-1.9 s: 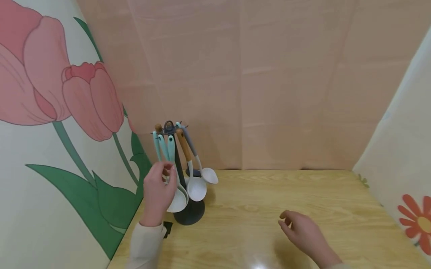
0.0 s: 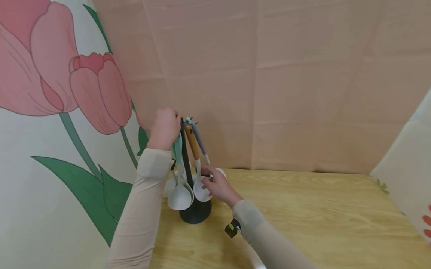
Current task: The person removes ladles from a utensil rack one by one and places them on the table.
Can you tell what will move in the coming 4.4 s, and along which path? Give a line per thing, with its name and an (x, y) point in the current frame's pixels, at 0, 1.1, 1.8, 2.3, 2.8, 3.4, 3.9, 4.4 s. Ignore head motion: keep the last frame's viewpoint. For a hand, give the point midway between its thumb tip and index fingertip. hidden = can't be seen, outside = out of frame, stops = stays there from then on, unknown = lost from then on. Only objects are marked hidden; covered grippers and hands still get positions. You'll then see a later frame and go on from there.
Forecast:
white ladle with wooden handle: (198, 164) (197, 172) (199, 173) (202, 176) (206, 182) (217, 189) (221, 195) (223, 200)
right hand: (207, 174) (204, 178) (205, 179) (208, 182) (213, 188) (223, 193) (227, 197) (231, 200)

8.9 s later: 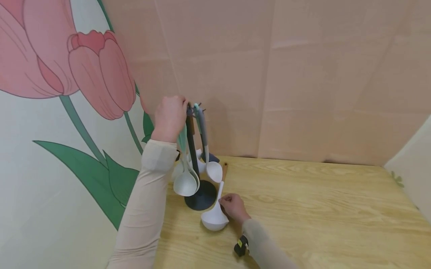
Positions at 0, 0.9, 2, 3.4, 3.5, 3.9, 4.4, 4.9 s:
white ladle with wooden handle: (220, 195) (226, 218) stops
white ladle with gray handle: (206, 146) (206, 146) (204, 154) (201, 162) stops
right hand: (228, 201) (225, 180) (213, 171) (209, 176) stops

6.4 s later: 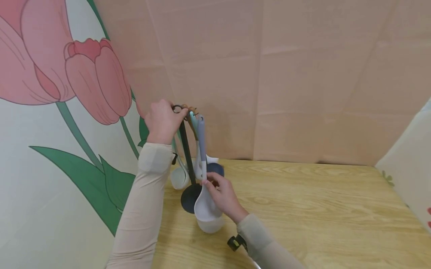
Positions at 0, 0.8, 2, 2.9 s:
white ladle with gray handle: (204, 168) (218, 174) (232, 184) (236, 192)
right hand: (210, 179) (223, 184) (238, 193) (244, 200)

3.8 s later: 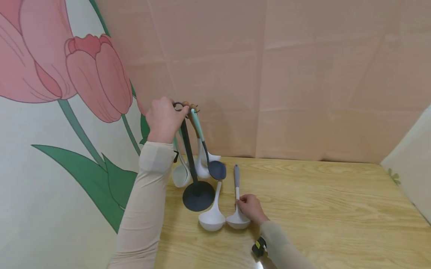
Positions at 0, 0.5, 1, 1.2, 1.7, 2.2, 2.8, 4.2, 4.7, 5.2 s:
white ladle with gray handle: (238, 195) (226, 203) (248, 188) (255, 185) (260, 185) (253, 187) (245, 187) stops
dark ladle with teal handle: (204, 144) (204, 144) (204, 144) (204, 144) (204, 144) (204, 144) (204, 144) (204, 152) (204, 153) (201, 156)
black rotating utensil rack: (191, 157) (187, 160) (195, 155) (198, 154) (200, 154) (197, 154) (190, 158) (195, 156) stops
left hand: (191, 110) (186, 113) (193, 111) (196, 110) (197, 110) (194, 111) (191, 105) stops
right hand: (246, 202) (245, 205) (249, 200) (250, 198) (251, 197) (250, 197) (250, 199) (224, 170) (217, 168) (214, 168)

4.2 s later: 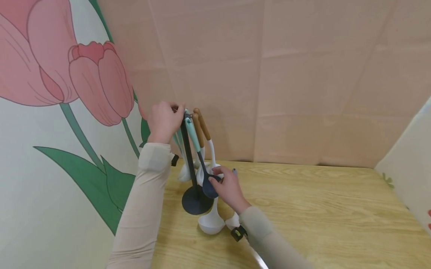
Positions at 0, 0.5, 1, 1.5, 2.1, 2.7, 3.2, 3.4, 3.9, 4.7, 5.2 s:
dark ladle with teal handle: (201, 157) (201, 157) (197, 160) (196, 162) (196, 166) (196, 168) (196, 169) (196, 170) (194, 173) stops
right hand: (219, 175) (212, 173) (209, 173) (205, 172) (203, 173) (203, 175) (202, 175) (201, 174) (198, 177) (200, 178) (201, 178)

